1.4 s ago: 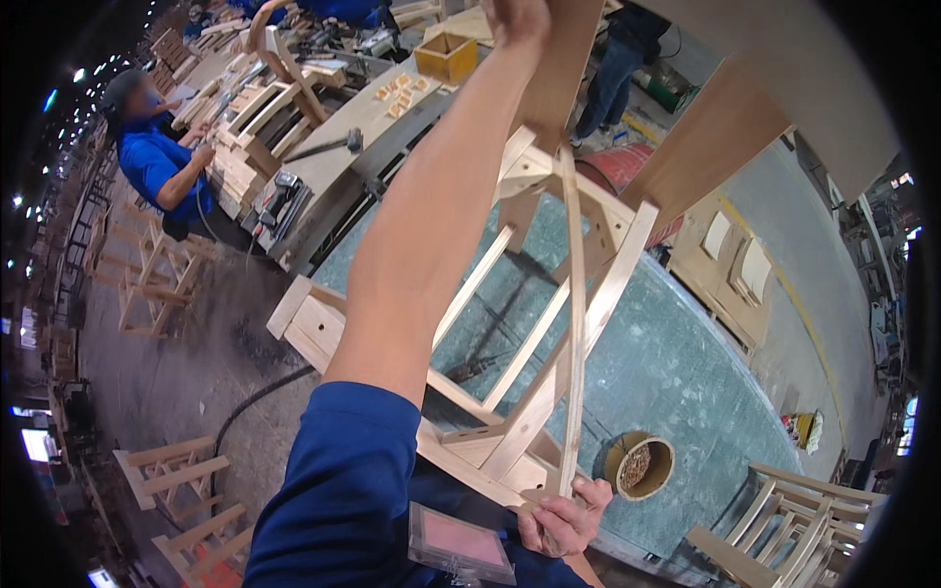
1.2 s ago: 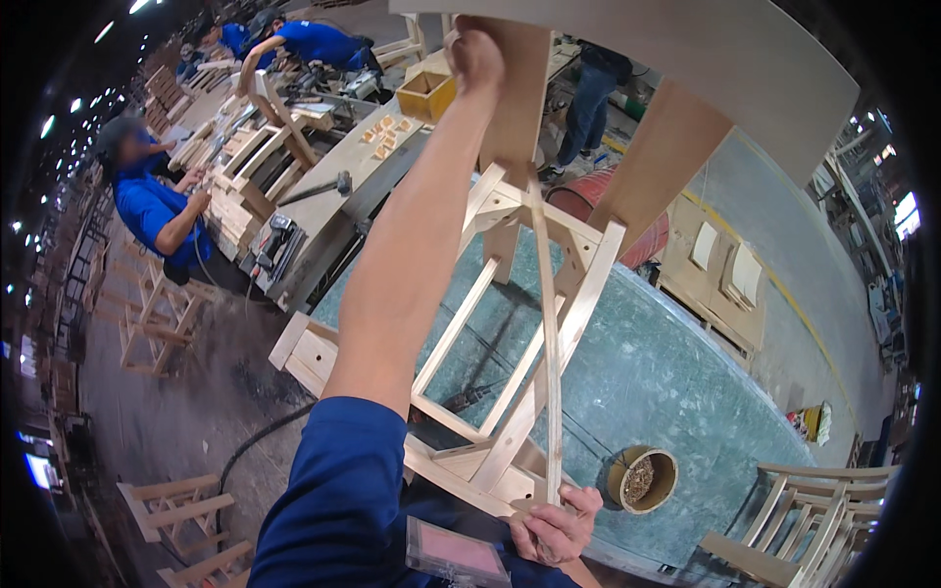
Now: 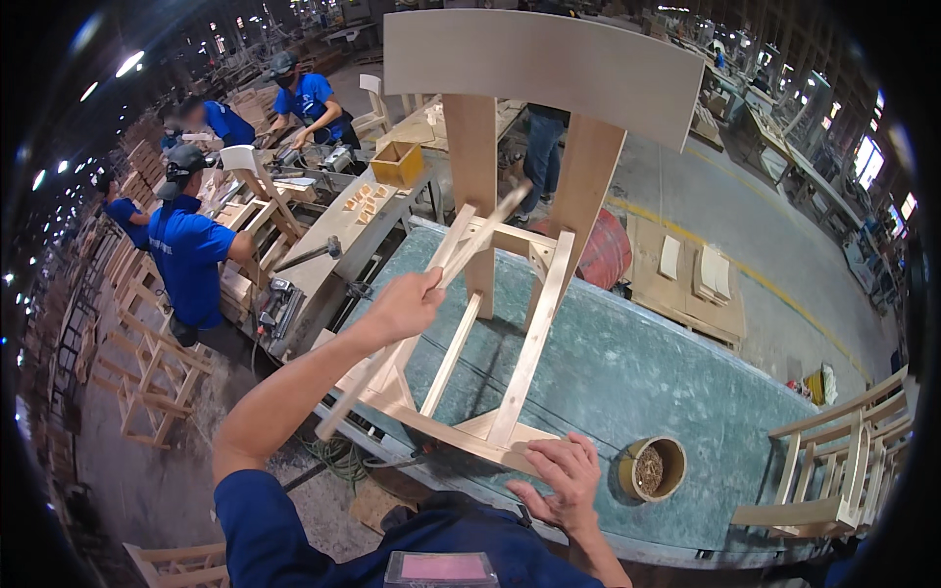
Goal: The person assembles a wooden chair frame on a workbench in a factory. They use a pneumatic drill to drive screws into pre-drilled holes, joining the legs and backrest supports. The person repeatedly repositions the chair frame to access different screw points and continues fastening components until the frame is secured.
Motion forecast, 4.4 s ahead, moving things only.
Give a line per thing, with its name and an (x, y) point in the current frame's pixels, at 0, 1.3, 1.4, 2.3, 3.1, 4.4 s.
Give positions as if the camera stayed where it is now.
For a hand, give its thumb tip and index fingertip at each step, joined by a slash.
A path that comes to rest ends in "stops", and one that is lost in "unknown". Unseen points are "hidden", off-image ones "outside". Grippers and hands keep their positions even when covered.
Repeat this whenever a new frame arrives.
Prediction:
long thin wooden stick: (428, 298) (393, 301) (393, 300) (420, 299) (352, 328) (373, 211)
left hand: (441, 294)/(437, 292) (454, 276)/(452, 266) (457, 275)/(454, 269) (367, 327)/(364, 318) (316, 382)/(315, 371) (314, 400)/(308, 386)
right hand: (507, 486)/(529, 459) (490, 269)/(466, 249) (488, 259)/(466, 245) (500, 254)/(491, 249) (491, 258)/(478, 252) (535, 257)/(530, 242)

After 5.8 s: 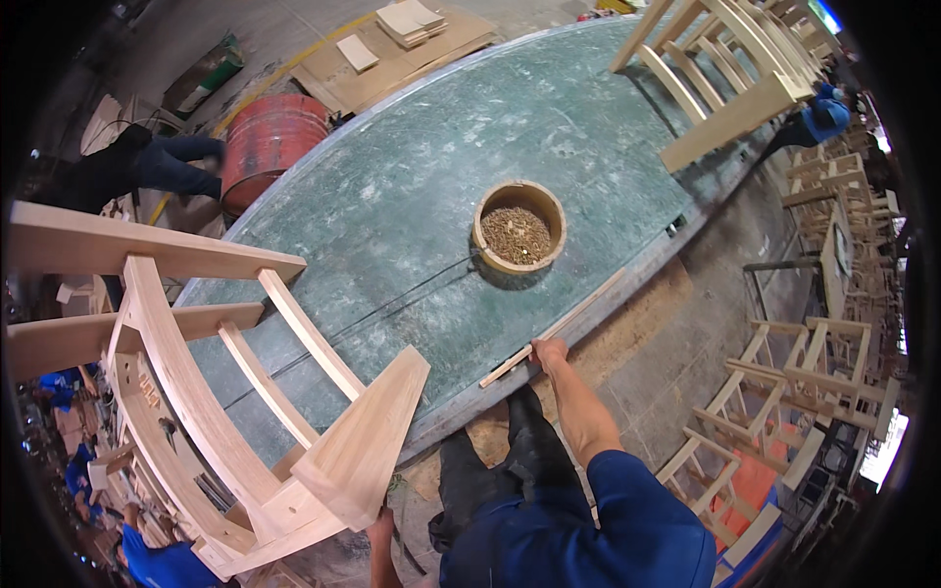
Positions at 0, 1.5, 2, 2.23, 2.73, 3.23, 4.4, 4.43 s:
long thin wooden stick: (554, 331) (537, 342) (537, 342) (537, 342) (537, 342) (537, 342) hidden hidden
pneumatic drill with hose: hidden hidden (440, 518) (406, 519) (362, 503) (287, 443) (287, 462) (290, 457)
handful of screws: hidden (524, 234) (524, 213) (491, 179) hidden hidden hidden hidden
left hand: (388, 500)/(372, 489) (421, 465)/(403, 459) (418, 498)/(436, 484) (418, 532)/(424, 503) (381, 519)/(346, 496) (300, 463)/(287, 434) (256, 468)/(250, 427) (258, 463)/(253, 422)
right hand: (533, 340)/(538, 346) (515, 215)/(510, 222) (517, 189)/(512, 194) (475, 151)/(461, 160) (173, 345)/(187, 372) (206, 463)/(226, 459) (258, 466)/(270, 457) (258, 464)/(270, 455)

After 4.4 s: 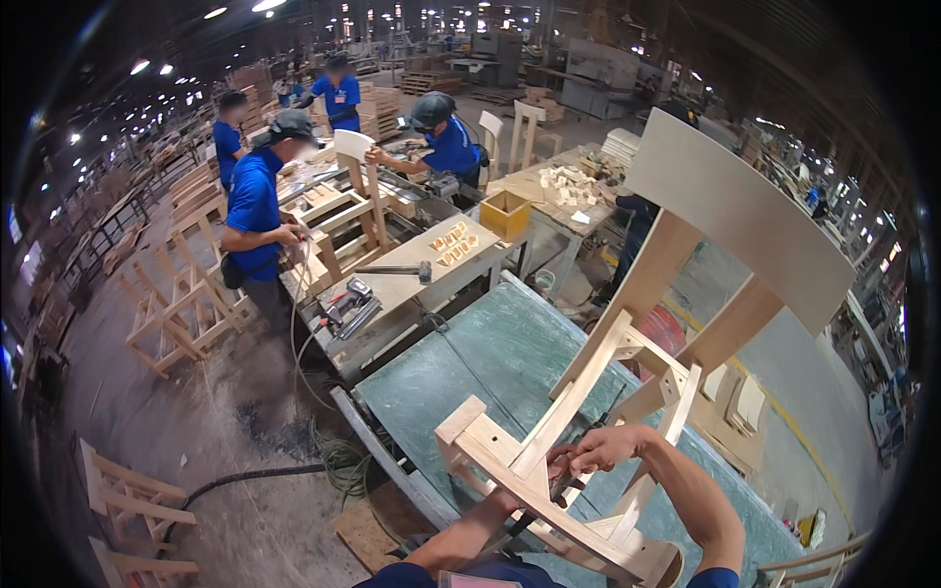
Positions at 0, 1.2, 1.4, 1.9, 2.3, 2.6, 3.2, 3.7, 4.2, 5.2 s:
pneumatic drill with hose: (562, 488) (561, 477) (554, 471) (557, 470) (559, 471) (571, 454) (575, 454) (575, 448) (581, 442) (576, 437)
left hand: (559, 462)/(576, 450) (543, 462)/(567, 446) (546, 445)/(573, 445) (553, 444)/(571, 452) (556, 447)/(574, 449) (538, 448)/(563, 437) (549, 446)/(574, 446) (546, 438)/(568, 434) (557, 430)/(576, 430) (551, 424)/(571, 424)
right hand: (568, 467)/(578, 478) (561, 450)/(559, 463) (560, 439)/(553, 451) (560, 447)/(552, 444) (563, 439)/(559, 436) (619, 380)/(615, 387) (626, 355)/(624, 368) (620, 356)/(620, 367) (632, 353)/(629, 359) (626, 357)/(624, 358)

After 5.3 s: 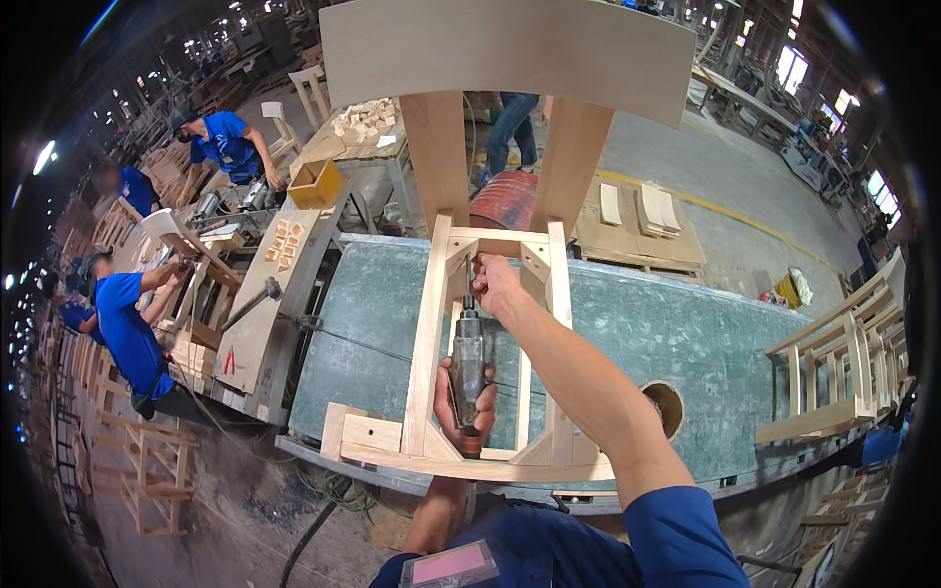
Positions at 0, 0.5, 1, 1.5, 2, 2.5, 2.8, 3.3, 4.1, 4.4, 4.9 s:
pneumatic drill with hose: (468, 367) (474, 376) (420, 537) (431, 551) (476, 498) (532, 483) (545, 484) (559, 473) (680, 440) (682, 422) (626, 303)
handful of screws: hidden hidden hidden hidden (606, 406) (647, 386) (660, 360) (646, 333) hidden hidden (611, 353)
left hand: (437, 369)/(453, 358) (439, 380)/(459, 370) (419, 567)/(419, 553) (411, 586)/(413, 579) (455, 538)/(457, 518) (505, 531)/(517, 511) (536, 517)/(548, 491) (568, 489)/(578, 431) (678, 449)/(722, 421) (689, 439)/(727, 414) (643, 321)/(645, 295)
right hand: (481, 253)/(478, 256) (488, 267)/(483, 265) (560, 238)/(544, 251) (602, 334)/(577, 346) (628, 361)/(597, 362) (667, 354)/(651, 362) (686, 326)/(670, 330) (662, 302)/(647, 307) (628, 252)/(623, 264) (568, 263)/(564, 281) (608, 313)/(599, 324)

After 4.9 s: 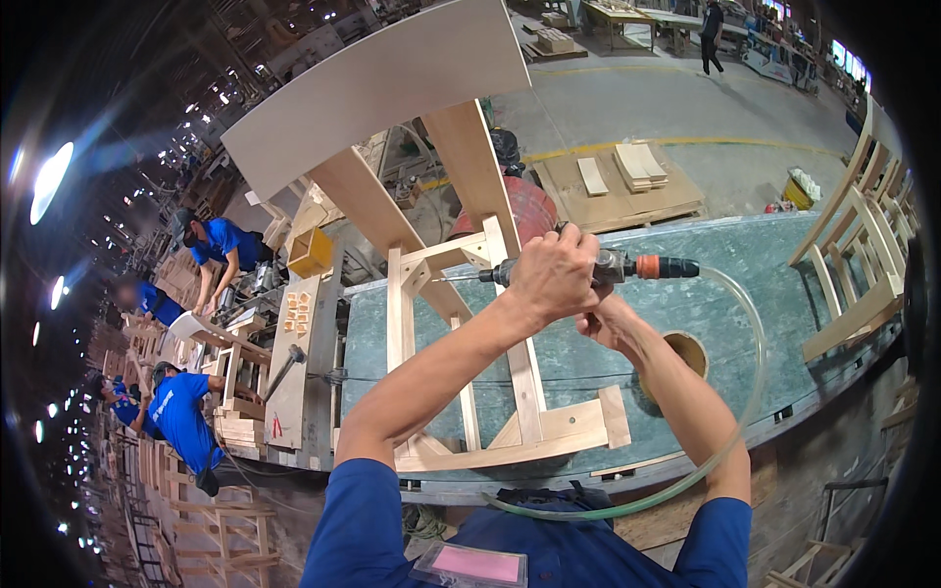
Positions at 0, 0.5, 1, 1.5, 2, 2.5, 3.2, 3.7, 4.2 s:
pneumatic drill with hose: (566, 269) (545, 263) (529, 262) (525, 261) (523, 257) (521, 258) (489, 237) (302, 359) (262, 422)
handful of screws: (591, 322) (540, 331) (526, 335) hidden hidden hidden (617, 313) (588, 338) (536, 391)
left hand: (592, 280)/(582, 254) (569, 272)/(557, 248) (557, 271)/(540, 249) (548, 272)/(537, 248) (540, 263)/(531, 242) (535, 266)/(527, 243) (514, 243)/(503, 228) (213, 336)/(263, 296) (208, 432)/(239, 363)
right hand: (575, 284)/(569, 297) (535, 311)/(527, 319) (512, 311)/(503, 319) (515, 300)/(499, 312) (516, 297)/(494, 310) (517, 293)/(493, 310) (607, 285)/(595, 286) (597, 296)/(580, 293) (552, 340)/(530, 346)

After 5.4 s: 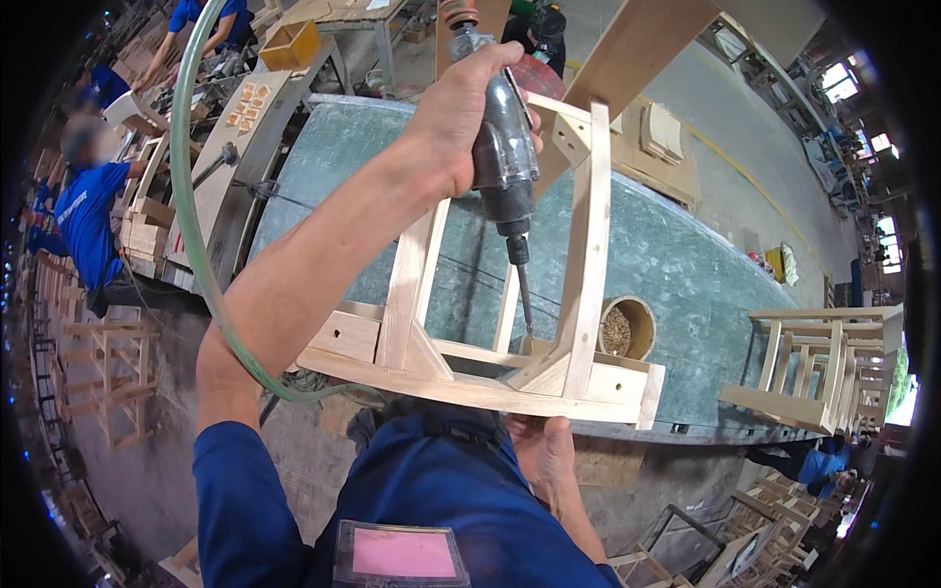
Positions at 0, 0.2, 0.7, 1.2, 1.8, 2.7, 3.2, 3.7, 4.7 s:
pneumatic drill with hose: (503, 147) (501, 155) (513, 160) (517, 172) (531, 195) (524, 202) (526, 199) (512, 159) (286, 174)
handful of screws: hidden hidden hidden hidden hidden hidden hidden (537, 430) (513, 461)
left hand: (517, 48)/(527, 92) (523, 61)/(529, 103) (537, 80)/(537, 123) (539, 89)/(540, 135) (561, 124)/(552, 155) (556, 153)/(545, 170) (556, 137)/(544, 161) (567, 65)/(560, 102) (198, 23)/(347, 18)
right hand: (569, 423)/(536, 383) (558, 426)/(545, 382) (560, 430)/(548, 390) (558, 434)/(548, 387) (549, 430)/(549, 379) (543, 426)/(541, 379) (537, 418)/(539, 393) (542, 407)/(533, 398) (528, 432)/(510, 433)

